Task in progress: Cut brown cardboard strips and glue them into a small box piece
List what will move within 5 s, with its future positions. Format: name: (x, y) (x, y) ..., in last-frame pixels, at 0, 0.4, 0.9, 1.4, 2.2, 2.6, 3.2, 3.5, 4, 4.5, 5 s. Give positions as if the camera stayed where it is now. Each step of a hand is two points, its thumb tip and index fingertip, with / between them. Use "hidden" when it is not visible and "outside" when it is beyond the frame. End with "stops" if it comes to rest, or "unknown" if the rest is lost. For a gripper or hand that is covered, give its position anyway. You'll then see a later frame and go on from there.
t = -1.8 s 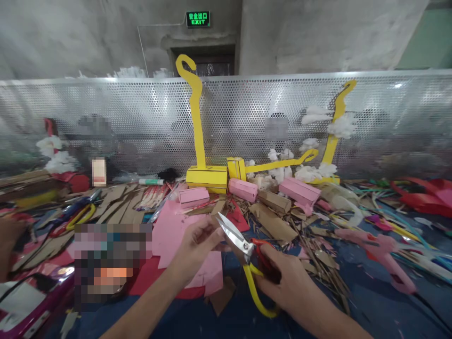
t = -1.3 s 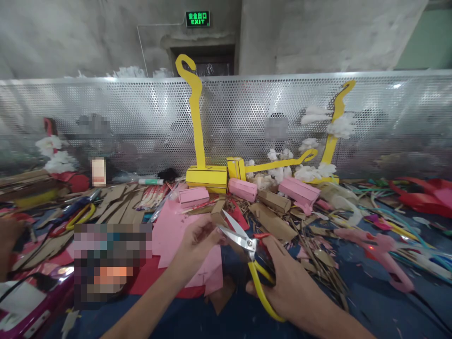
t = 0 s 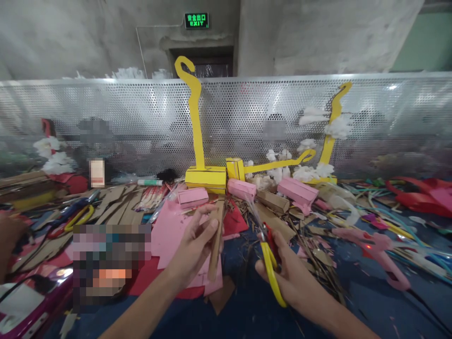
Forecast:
scissors with yellow and red handles: (264, 237) (262, 237) (255, 251) (252, 252) (254, 251) (251, 254) (249, 255) (249, 255) (249, 254) (255, 244) (252, 250)
brown cardboard strip: (215, 244) (207, 226) (205, 211) (205, 207) (197, 208) (201, 214) (198, 213) (198, 213) (198, 212) stops
left hand: (218, 222)/(219, 212) (223, 228)/(225, 220) (217, 219)/(218, 216) (224, 230)/(225, 228) (220, 226)/(222, 223) (224, 237)/(225, 238) (228, 240)/(226, 241) (226, 238)/(227, 240) (224, 234)/(225, 234) (224, 230)/(227, 224) (227, 235)/(228, 233)
right hand: (255, 260)/(258, 238) (254, 256)/(255, 238) (253, 274)/(257, 262) (250, 278)/(257, 264) (252, 277)/(257, 263) (252, 277)/(260, 266) (252, 280)/(259, 268) (251, 281)/(262, 273) (250, 278)/(267, 277) (253, 266)/(262, 254) (256, 269)/(260, 255)

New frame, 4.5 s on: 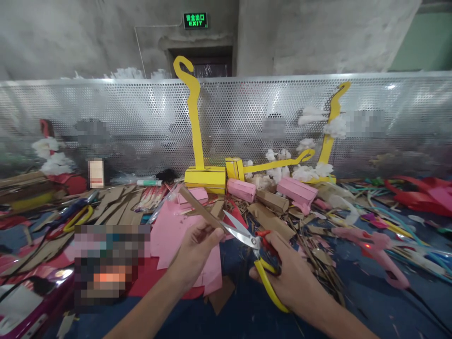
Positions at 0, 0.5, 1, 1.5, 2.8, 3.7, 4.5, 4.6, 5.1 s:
scissors with yellow and red handles: (255, 244) (251, 250) (251, 252) (251, 252) (251, 251) (262, 234) (260, 241) stops
brown cardboard strip: (202, 210) (201, 213) (200, 216) (199, 215) (200, 213) (209, 210) (222, 241) (219, 243) (218, 230)
left hand: (224, 230)/(226, 224) (226, 235)/(228, 233) (227, 235)/(228, 231) (225, 235)/(227, 236) (225, 232)/(228, 231) (220, 221)/(225, 227) (225, 231)/(231, 229) (224, 229)/(229, 229) (224, 227)/(229, 233)
right hand: (253, 266)/(262, 253) (255, 268)/(259, 255) (252, 274)/(261, 261) (250, 277)/(264, 268) (251, 274)/(270, 273) (255, 249)/(266, 252) (253, 256)/(257, 244) stops

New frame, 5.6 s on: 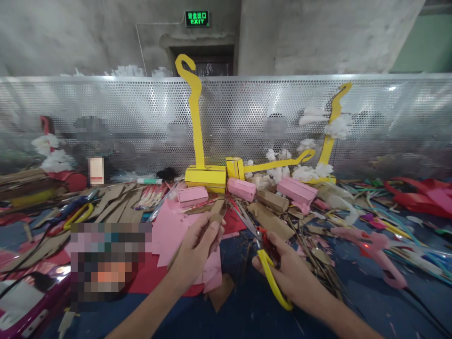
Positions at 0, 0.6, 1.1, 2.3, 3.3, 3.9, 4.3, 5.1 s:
scissors with yellow and red handles: (258, 238) (254, 249) (255, 245) (256, 241) (256, 243) (259, 244) (254, 246) (262, 237)
brown cardboard strip: (213, 229) (213, 226) (213, 223) (214, 221) (216, 219) (218, 217) (221, 214) (228, 209)
right hand: (254, 257)/(258, 248) (253, 269)/(262, 264) (263, 261)/(265, 259) (254, 259)/(265, 255) (253, 260)/(266, 258) (253, 257)/(274, 266) (254, 263)/(264, 259) (255, 252)/(269, 256)

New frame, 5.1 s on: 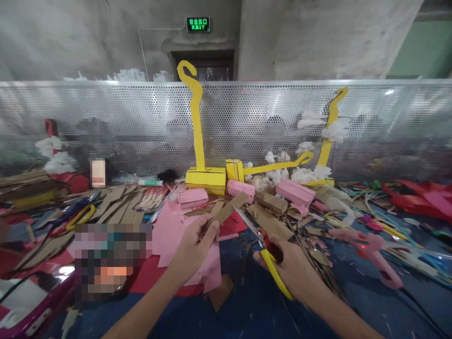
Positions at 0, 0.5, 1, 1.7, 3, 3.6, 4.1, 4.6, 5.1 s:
scissors with yellow and red handles: (261, 238) (259, 246) (260, 240) (264, 244) (258, 246) (253, 246) (256, 250) (251, 266) (246, 258)
brown cardboard strip: (227, 210) (229, 209) (233, 205) (245, 201) (240, 207) (235, 204) (233, 204) (218, 219) (199, 206)
left hand: (218, 221)/(217, 233) (218, 222)/(219, 234) (216, 221)/(216, 234) (219, 223)/(220, 235) (220, 225)/(220, 235) (218, 222)/(222, 231) (213, 219)/(218, 235) (209, 215)/(225, 216) (197, 208)/(205, 209)
right hand: (253, 253)/(268, 257) (250, 256)/(271, 266) (254, 253)/(266, 255) (253, 252)/(271, 260) (251, 261)/(265, 257) (254, 264)/(259, 254) (252, 262)/(266, 265) (249, 284)/(269, 284) (252, 281)/(256, 259)

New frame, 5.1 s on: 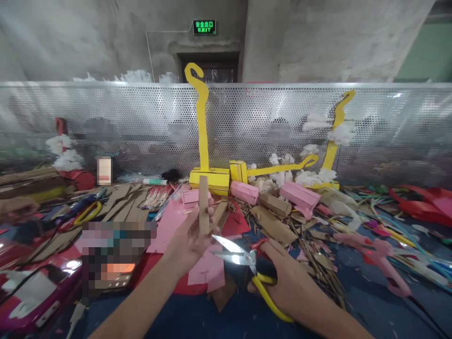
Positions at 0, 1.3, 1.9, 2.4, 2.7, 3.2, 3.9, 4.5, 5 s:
scissors with yellow and red handles: (249, 259) (257, 245) (257, 243) (257, 245) (257, 244) (258, 246) stops
right hand: (255, 282)/(259, 261) (274, 260)/(267, 255) (260, 259)/(264, 248) (267, 260)/(267, 253) (268, 259)/(267, 252) (268, 257)/(267, 255) (262, 256)/(265, 245) (261, 256)/(267, 249) (265, 254)/(272, 256)

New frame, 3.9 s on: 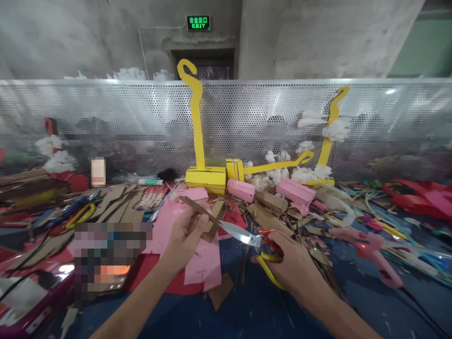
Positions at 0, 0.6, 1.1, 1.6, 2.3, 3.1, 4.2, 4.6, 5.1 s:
brown cardboard strip: (201, 210) (199, 209) (201, 210) (200, 209) (205, 212) (214, 221) (216, 231) stops
left hand: (208, 216)/(210, 212) (207, 217)/(210, 213) (209, 218)/(212, 214) (207, 216)/(210, 211) (210, 219)/(213, 215) (218, 227)/(223, 230) (222, 234)/(229, 232) (224, 235)/(230, 235) (225, 237)/(231, 234)
right hand: (258, 253)/(262, 242) (258, 253)/(264, 246) (261, 251)/(268, 253) (259, 253)/(266, 245) (258, 255)/(270, 258) (259, 253)/(269, 252) (263, 249)/(267, 243) stops

